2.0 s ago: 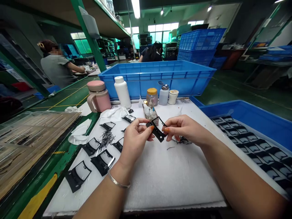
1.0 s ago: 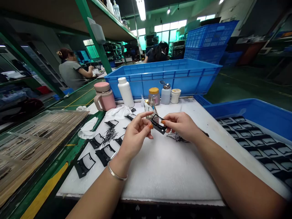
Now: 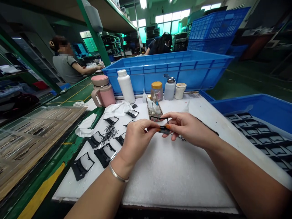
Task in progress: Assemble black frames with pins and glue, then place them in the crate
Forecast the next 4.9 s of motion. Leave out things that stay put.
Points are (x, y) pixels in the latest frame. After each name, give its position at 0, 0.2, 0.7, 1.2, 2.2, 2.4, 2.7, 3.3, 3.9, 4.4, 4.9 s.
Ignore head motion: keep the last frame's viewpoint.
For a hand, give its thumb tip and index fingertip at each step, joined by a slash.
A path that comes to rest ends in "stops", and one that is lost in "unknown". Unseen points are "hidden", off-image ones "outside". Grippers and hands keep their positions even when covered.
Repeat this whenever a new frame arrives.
black plastic frame with clear window: (162, 125) (161, 126) (161, 126) (161, 126) (158, 123) (156, 123) (154, 123) (155, 123) (156, 124) (161, 119) (162, 117)
left hand: (158, 128)/(160, 127) (155, 127)/(157, 128) (158, 126)/(159, 129) (157, 126)/(158, 128) (159, 124)/(156, 118) (157, 123)/(154, 120) (156, 123)/(153, 120) (157, 124)/(153, 121) (158, 124)/(153, 121) (124, 109)/(124, 108) (114, 133)/(118, 132)
right hand: (165, 126)/(159, 121) (166, 126)/(158, 120) (164, 124)/(157, 120) (163, 125)/(156, 120) (162, 126)/(157, 117) (162, 127)/(155, 119) (163, 128)/(155, 126) (161, 127)/(154, 128) (161, 127)/(158, 128) (164, 123)/(164, 121) (166, 120)/(164, 121)

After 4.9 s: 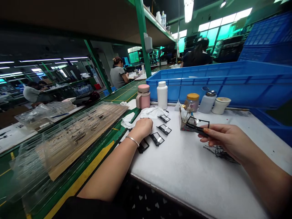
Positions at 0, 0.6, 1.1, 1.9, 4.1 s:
left hand: (149, 130)/(152, 130) (152, 118)/(152, 119) (190, 124)/(195, 126) (189, 129)/(190, 131) (191, 130)/(184, 127)

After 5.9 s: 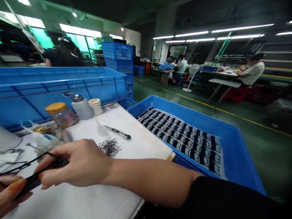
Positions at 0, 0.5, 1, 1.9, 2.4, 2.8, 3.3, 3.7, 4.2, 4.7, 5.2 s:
black plastic frame with clear window: hidden hidden (34, 172) (31, 175) (40, 170) (48, 167) (12, 176) (34, 178) (26, 176) (23, 178) (23, 176)
small translucent glue bottle: (102, 130) (102, 130) (102, 130) (102, 130) (102, 130) (102, 130) (102, 130) (102, 130) (102, 130) (101, 130) (76, 127)

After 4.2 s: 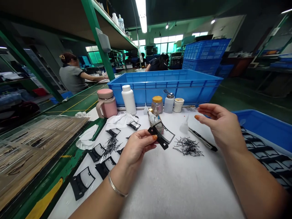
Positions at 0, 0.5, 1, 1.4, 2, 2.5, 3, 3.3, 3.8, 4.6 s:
small translucent glue bottle: (184, 127) (184, 126) (203, 119) (191, 132) (188, 133) (188, 133) (188, 133) (188, 134) (189, 134) (191, 134)
right hand: (193, 116)/(197, 108) (181, 128)/(180, 125) (195, 121)/(201, 114) (184, 135)/(188, 125) (182, 136)/(185, 125) (183, 136)/(185, 127) (181, 136)/(184, 127) (182, 136)/(185, 128) (182, 136)/(185, 127) (183, 137)/(186, 130)

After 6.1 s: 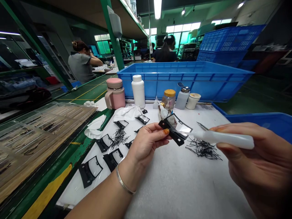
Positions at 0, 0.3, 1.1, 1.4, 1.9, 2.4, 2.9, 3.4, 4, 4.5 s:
black plastic frame with clear window: (175, 129) (175, 129) (175, 129) (173, 127) (162, 118) (165, 119) (151, 112) (159, 118) (175, 131) (172, 129)
small translucent glue bottle: (227, 139) (227, 139) (209, 148) (204, 151) (202, 121) (200, 121) (199, 124) (198, 129) stops
thin metal rod: hidden hidden hidden hidden hidden hidden hidden (189, 107) (189, 115) (192, 118)
left hand: (171, 130)/(169, 128) (172, 130)/(168, 129) (171, 130)/(167, 130) (169, 129)/(165, 128) (159, 121)/(155, 121) (161, 123)/(157, 121) (150, 117)/(145, 118) (159, 122)/(155, 122) (173, 131)/(169, 133) (171, 130)/(167, 130)

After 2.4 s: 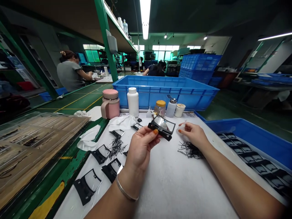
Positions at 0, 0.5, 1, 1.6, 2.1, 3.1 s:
black plastic frame with clear window: (162, 127) (149, 122) (157, 126) (170, 136) (168, 135) (151, 122)
small translucent glue bottle: (187, 127) (187, 129) (188, 134) stops
thin metal rod: hidden hidden (180, 117) (180, 123) (182, 125) (179, 119)
left hand: (159, 130)/(155, 129) (150, 126)/(144, 126) (157, 129)/(153, 130) (169, 137)/(165, 138) (167, 136)/(164, 136) (150, 127)/(146, 127)
right hand: (179, 129)/(180, 126) (165, 122)/(164, 119) (195, 107)/(191, 110) (194, 114)/(189, 116) (197, 113)/(194, 117) (193, 109)/(190, 112)

